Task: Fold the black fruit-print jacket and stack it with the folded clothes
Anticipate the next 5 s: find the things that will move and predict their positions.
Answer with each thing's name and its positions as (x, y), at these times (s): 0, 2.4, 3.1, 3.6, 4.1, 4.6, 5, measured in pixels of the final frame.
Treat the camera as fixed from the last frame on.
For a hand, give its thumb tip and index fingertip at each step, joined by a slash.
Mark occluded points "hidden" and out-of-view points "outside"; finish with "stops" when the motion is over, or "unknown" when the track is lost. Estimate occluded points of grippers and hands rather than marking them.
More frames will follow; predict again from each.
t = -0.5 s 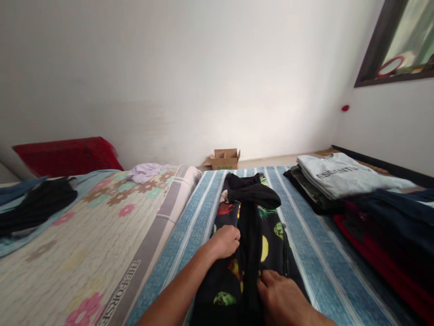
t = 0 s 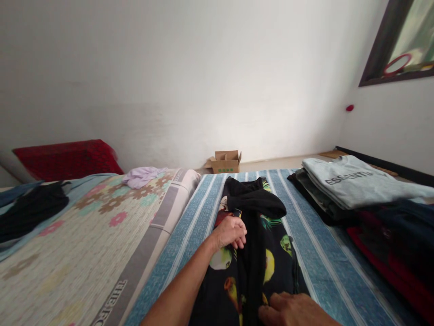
black fruit-print jacket: (252, 248) (247, 242) stops
right hand: outside/(266, 323) (253, 204)/(252, 207) (244, 206)/(247, 208) (239, 210)/(242, 204) (243, 197)/(244, 209) (251, 199)/(252, 204) (254, 198)/(249, 200)

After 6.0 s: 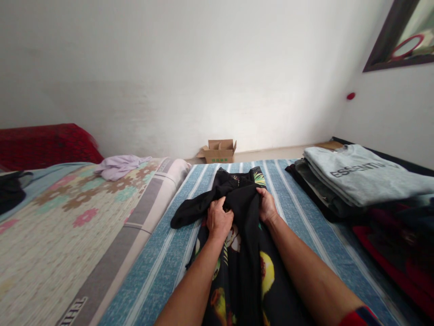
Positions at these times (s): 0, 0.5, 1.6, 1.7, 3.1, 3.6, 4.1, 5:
black fruit-print jacket: (242, 246) (243, 246) (247, 260) (246, 261) (249, 251) stops
left hand: (230, 209)/(228, 197) (232, 201)/(232, 199) (228, 201)/(230, 198) (228, 201)/(229, 198) (227, 205)/(231, 201) (226, 209)/(225, 200) (221, 199)/(216, 194) (233, 209)/(235, 202)
right hand: (256, 190)/(247, 192) (252, 195)/(252, 189) (239, 268)/(245, 272) (241, 264)/(249, 268) (247, 201)/(246, 204) (241, 205)/(241, 201) (230, 218)/(234, 201) (235, 205)/(229, 193)

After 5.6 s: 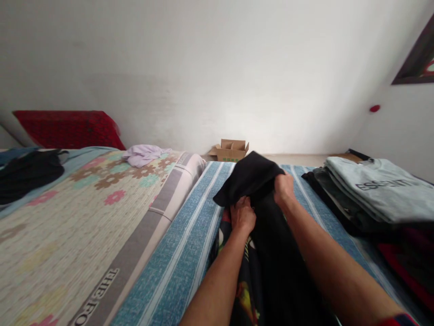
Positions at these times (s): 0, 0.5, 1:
right hand: (269, 173)/(264, 171) (295, 201)/(301, 195) (273, 202)/(265, 187)

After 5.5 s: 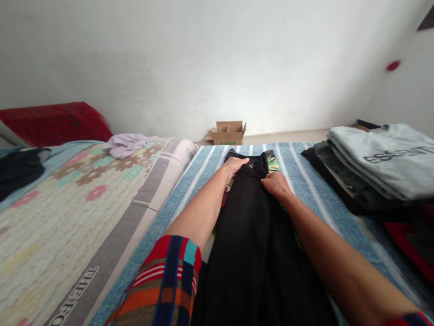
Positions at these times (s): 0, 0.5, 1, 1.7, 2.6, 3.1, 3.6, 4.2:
black fruit-print jacket: (252, 230) (252, 226) (253, 227) (258, 232) (259, 226) (257, 233) (258, 248) (259, 263)
left hand: (252, 160)/(248, 166) (253, 164)/(249, 164) (244, 170)/(242, 169) (241, 229)/(239, 224) (238, 228)/(241, 228) (241, 244)/(242, 234) (233, 281)/(237, 262) outside/(229, 303)
right hand: (264, 179)/(264, 184) (264, 179)/(264, 184) (265, 180)/(265, 185) (268, 181)/(269, 184) (255, 170)/(261, 171) (236, 196)/(242, 190) (227, 234)/(230, 211) (231, 237)/(236, 212)

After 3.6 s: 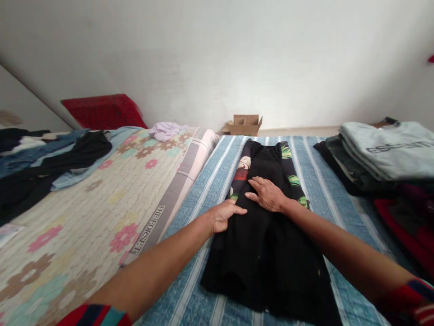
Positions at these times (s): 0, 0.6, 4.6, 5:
left hand: (251, 215)/(252, 209) (245, 239)/(248, 227) (272, 248)/(264, 225) (265, 245)/(262, 225)
right hand: (246, 194)/(247, 181) (248, 196)/(252, 182) outside/(375, 320) (274, 305)/(248, 279)

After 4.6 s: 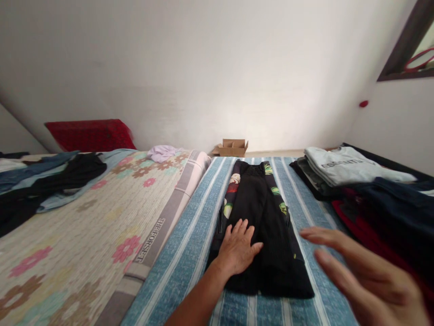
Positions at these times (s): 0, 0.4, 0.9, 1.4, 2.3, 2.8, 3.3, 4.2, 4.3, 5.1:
left hand: (262, 243)/(254, 228) (256, 240)/(253, 227) (233, 283)/(240, 255) (245, 237)/(249, 233) (254, 244)/(259, 236) (272, 261)/(265, 243) (273, 261)/(266, 244) (275, 264)/(266, 247) (274, 263)/(265, 247) (277, 265)/(265, 255)
right hand: (321, 273)/(313, 251) (265, 285)/(244, 264) (261, 285)/(245, 266) (265, 286)/(247, 268) (268, 229)/(264, 234) (262, 219)/(262, 224) unknown

